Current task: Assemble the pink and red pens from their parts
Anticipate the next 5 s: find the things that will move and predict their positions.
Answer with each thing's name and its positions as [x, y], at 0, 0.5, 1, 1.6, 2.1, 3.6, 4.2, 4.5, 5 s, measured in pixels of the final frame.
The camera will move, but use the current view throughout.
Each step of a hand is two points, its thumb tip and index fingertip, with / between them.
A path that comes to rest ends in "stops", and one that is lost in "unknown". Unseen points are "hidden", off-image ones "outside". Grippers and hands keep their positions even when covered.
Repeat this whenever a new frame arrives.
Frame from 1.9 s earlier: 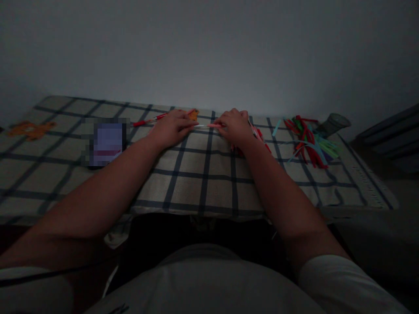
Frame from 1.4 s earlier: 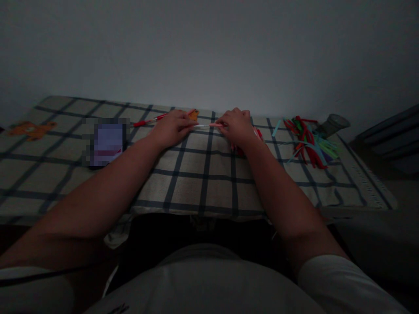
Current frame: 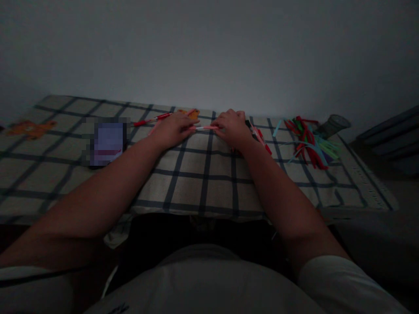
left hand: [194, 129]/[199, 124] [197, 132]/[201, 130] [200, 131]/[202, 132] [201, 132]/[204, 132] [198, 133]/[201, 131] [197, 131]/[201, 128] stops
right hand: [212, 127]/[210, 129] [205, 129]/[205, 130] [205, 128]/[205, 130] [202, 132]/[204, 131] [203, 130]/[204, 132] [208, 127]/[209, 132] [212, 125]/[210, 126] stops

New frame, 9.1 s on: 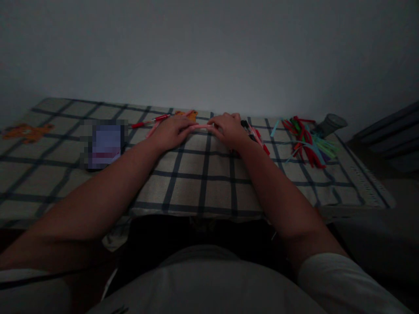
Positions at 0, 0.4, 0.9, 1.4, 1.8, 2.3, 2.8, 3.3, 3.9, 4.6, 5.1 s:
pink pen body with white refill: [194, 127] [194, 127] [194, 127] [195, 127] [195, 127] [196, 126] [198, 124] [205, 113] [212, 130] [209, 133] [208, 134]
pink pen front barrel: [207, 126] [207, 126] [207, 127] [207, 127] [207, 127] [209, 125] [212, 117] [209, 98] [214, 111] [214, 118] [213, 117]
left hand: [195, 129]/[199, 127] [195, 129]/[199, 126] [195, 130]/[199, 127] [193, 129]/[199, 127] [194, 129]/[199, 125] [194, 130]/[201, 124] [195, 130]/[200, 121] [207, 123]/[206, 117] [220, 146]/[216, 135] [215, 152]/[214, 136] [214, 151]/[210, 138]
right hand: [207, 126]/[206, 127] [206, 126]/[207, 129] [208, 126]/[207, 131] [207, 127]/[208, 132] [207, 127]/[208, 132] [208, 123]/[210, 130] [214, 109]/[211, 119] [204, 114]/[201, 109] [209, 123]/[206, 118] [209, 125]/[206, 120] [210, 128]/[204, 122]

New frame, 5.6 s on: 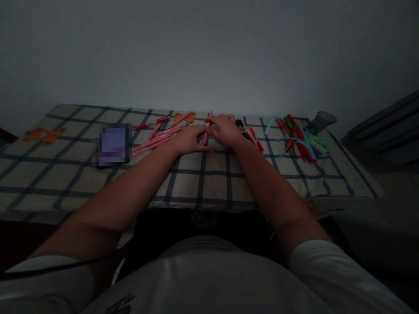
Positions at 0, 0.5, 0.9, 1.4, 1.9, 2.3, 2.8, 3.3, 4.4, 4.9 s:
pink pen body with white refill: [206, 134] [206, 135] [206, 135] [205, 135] [206, 135] [207, 135] [209, 130] [231, 129] [229, 136] hidden
pink pen front barrel: [210, 118] [210, 116] [210, 117] [209, 117] [209, 117] [210, 115] [215, 108] [233, 111] hidden hidden
pink pen: [167, 132] [167, 132] [167, 132] [167, 132] [167, 132] [167, 132] [167, 132] [167, 132] hidden [178, 127]
left hand: [212, 152]/[210, 138] [211, 151]/[210, 138] [211, 152]/[209, 138] [211, 152]/[209, 138] [211, 151]/[209, 139] [211, 152]/[211, 136] [213, 148]/[214, 128] [207, 137]/[209, 124] [186, 126]/[184, 126] [183, 128]/[180, 128]
right hand: [208, 127]/[202, 123] [209, 128]/[203, 122] [209, 129]/[202, 124] [208, 128]/[203, 123] [208, 128]/[202, 124] [209, 126]/[203, 120] [209, 115]/[205, 112] [232, 117]/[226, 115] [231, 122]/[226, 121] [212, 130]/[205, 131]

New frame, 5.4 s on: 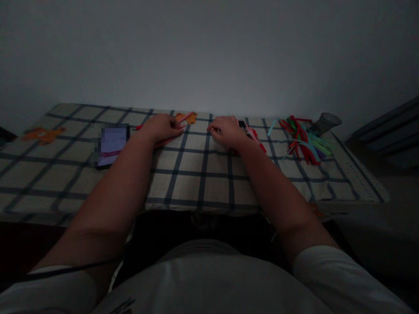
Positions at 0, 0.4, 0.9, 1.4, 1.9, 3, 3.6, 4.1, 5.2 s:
pink pen: [179, 128] [183, 120] [201, 128] [204, 130] stops
left hand: [183, 132]/[178, 132] [188, 120]/[183, 120] [203, 130]/[201, 128] [203, 133]/[200, 130] [203, 131]/[200, 130] [204, 131]/[200, 130] [204, 132]/[201, 135] [203, 133]/[200, 131] [203, 133]/[200, 132]
right hand: [212, 132]/[206, 132] [212, 131]/[206, 132] [205, 127]/[206, 129] [211, 128]/[209, 131] [207, 128]/[208, 132] [205, 130]/[206, 133] [206, 130]/[208, 133] stops

